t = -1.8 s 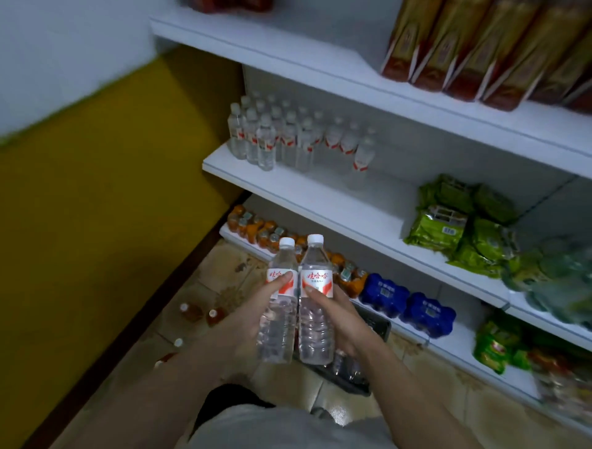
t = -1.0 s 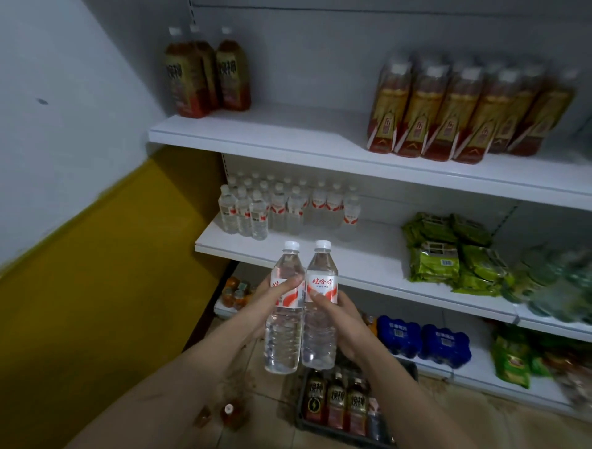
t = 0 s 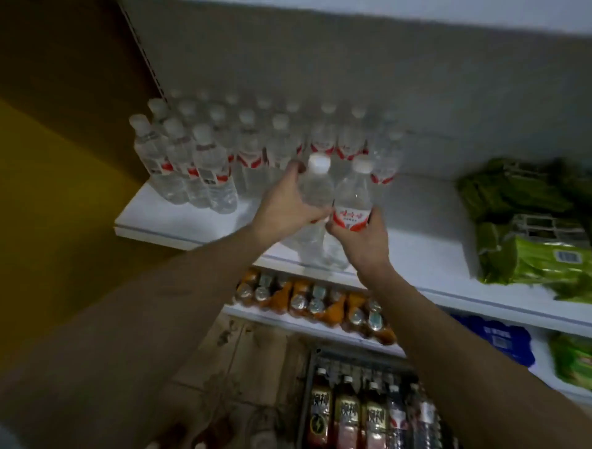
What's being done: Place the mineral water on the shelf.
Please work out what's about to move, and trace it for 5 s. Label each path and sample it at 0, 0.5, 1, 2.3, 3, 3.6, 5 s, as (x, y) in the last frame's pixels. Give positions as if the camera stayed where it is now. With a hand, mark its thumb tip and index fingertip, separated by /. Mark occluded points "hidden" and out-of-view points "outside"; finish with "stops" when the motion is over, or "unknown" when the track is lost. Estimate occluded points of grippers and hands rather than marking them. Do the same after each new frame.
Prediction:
clear water bottle with red and white label: (313, 208) (311, 190) (315, 179) (318, 170) stops
clear water bottle with red and white label: (350, 213) (344, 198) (346, 185) (346, 175) stops
clear water bottle with red and white label: (425, 421) (425, 421) (425, 421) (425, 421) (425, 421) (432, 420) (382, 425)
left hand: (338, 208)/(312, 169) (331, 197)/(308, 173) (316, 215)/(306, 203) (340, 245)/(337, 233) (396, 387)/(389, 360) (403, 423)/(391, 400) (395, 413)/(389, 419)
right hand: (325, 224)/(351, 207) (325, 224)/(347, 205) (332, 216)/(345, 213) (372, 249)/(374, 242) (427, 390)/(436, 372) (414, 431)/(432, 426) (402, 417)/(389, 432)

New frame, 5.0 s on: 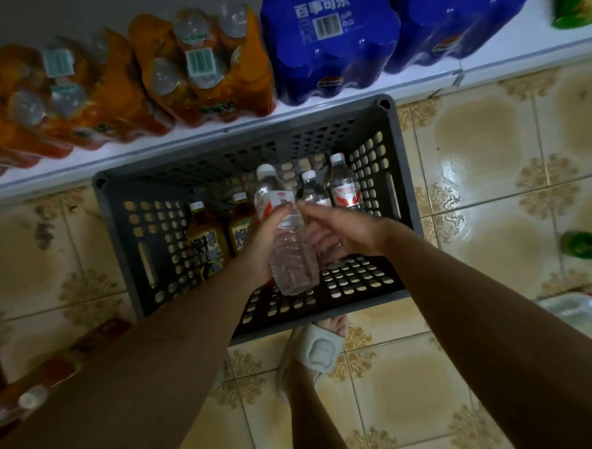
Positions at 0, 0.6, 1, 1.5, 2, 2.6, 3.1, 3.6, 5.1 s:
clear water bottle with red and white label: (285, 231) (263, 237) (251, 238) (194, 255) outside hidden hidden hidden hidden
clear water bottle with red and white label: (318, 208) (319, 218) (319, 219) (301, 232) (50, 306) hidden hidden hidden hidden
left hand: (297, 205)/(299, 217) (275, 222)/(265, 220) (267, 219)/(254, 215) (231, 231)/(220, 216) (13, 219)/(49, 184) unknown
right hand: (299, 208)/(296, 236) (313, 219)/(335, 203) (306, 224)/(333, 195) (295, 240)/(304, 212) (46, 280)/(89, 225) unknown

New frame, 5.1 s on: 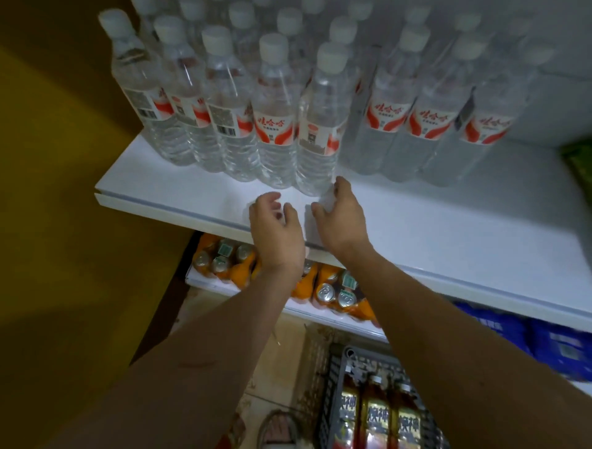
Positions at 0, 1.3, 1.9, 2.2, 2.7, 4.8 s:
clear water bottle with red and white label: (464, 435) (464, 435) (453, 429) (450, 436) outside (385, 139)
left hand: (286, 205)/(282, 194) outside/(443, 419) (436, 429)/(423, 410) (432, 427)/(417, 402) (484, 426)/(458, 385) (396, 137)/(414, 47)
right hand: (317, 203)/(330, 179) outside/(482, 440) (445, 440)/(461, 434) (441, 436)/(455, 431) outside/(475, 446) (344, 179)/(380, 156)

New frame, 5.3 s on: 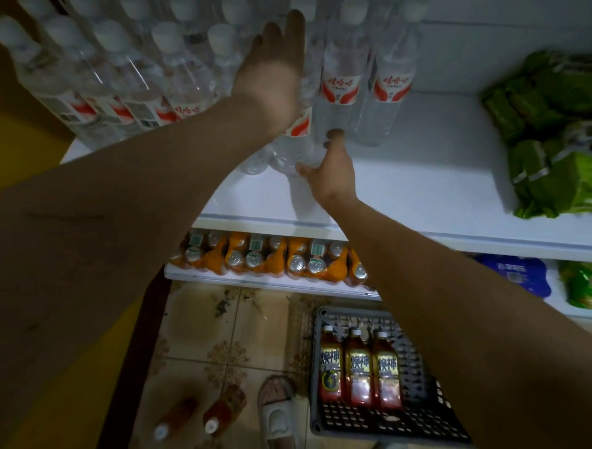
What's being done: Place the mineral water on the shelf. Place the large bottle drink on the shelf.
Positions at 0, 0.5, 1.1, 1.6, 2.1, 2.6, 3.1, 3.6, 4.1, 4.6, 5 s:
large amber drink bottle with gold and red label: (387, 372) (387, 372) (387, 372) (385, 366) (392, 368) (420, 379) outside hidden hidden hidden hidden
left hand: (277, 101)/(288, 15) (344, 225)/(344, 189) (406, 375)/(391, 349) (380, 370)/(372, 351) (393, 376)/(383, 353) (427, 374)/(417, 396) outside unknown
right hand: (299, 163)/(325, 136) (372, 285)/(374, 262) (403, 377)/(416, 357) (375, 374)/(397, 363) (374, 372)/(393, 363) (399, 384)/(421, 370) outside unknown

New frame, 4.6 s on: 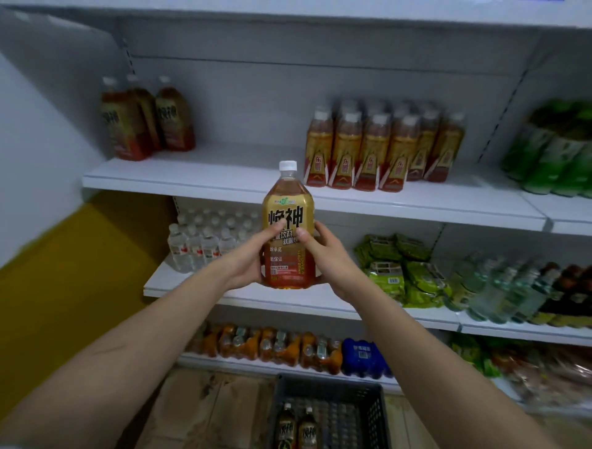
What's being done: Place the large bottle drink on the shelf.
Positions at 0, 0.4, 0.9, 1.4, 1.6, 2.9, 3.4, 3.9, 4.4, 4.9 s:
large amber drink bottle with gold and red label: (288, 228) (308, 183) (275, 156) (218, 140) (209, 136) (203, 121) stops
left hand: (287, 225)/(294, 235) (322, 191)/(310, 187) (282, 175)/(273, 159) (223, 155)/(216, 140) (213, 148)/(206, 134) (195, 145)/(188, 132) (192, 147)/(189, 136) (216, 168)/(211, 160) (253, 244)/(239, 231) (289, 326)/(277, 313)
right hand: (297, 227)/(301, 219) (319, 180)/(321, 172) (279, 156)/(291, 145) (216, 143)/(228, 127) (207, 139)/(218, 125) (200, 125)/(211, 116) (211, 145)/(207, 140) (219, 173)/(222, 169) (258, 245)/(264, 226) (296, 340)/(304, 324)

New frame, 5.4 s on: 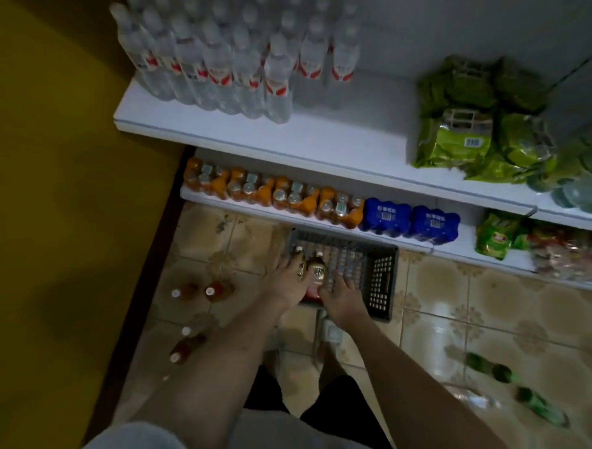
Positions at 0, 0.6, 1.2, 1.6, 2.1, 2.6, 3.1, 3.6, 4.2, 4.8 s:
large amber drink bottle with gold and red label: (316, 275) (316, 275) (326, 277) (322, 278) (323, 275) (360, 276) (388, 344) (377, 277) outside hidden
left hand: (312, 267)/(300, 249) (317, 280)/(313, 281) (321, 273)/(320, 279) (309, 276)/(310, 281) (318, 274)/(318, 278) (345, 271)/(346, 286) (369, 299)/(361, 305) (361, 244)/(333, 221) outside unknown
right hand: (316, 287)/(329, 274) (319, 282)/(328, 281) (322, 286)/(330, 282) (309, 289)/(329, 281) (310, 284)/(326, 279) (335, 298)/(356, 286) (331, 341)/(365, 293) (368, 231)/(367, 210) outside unknown

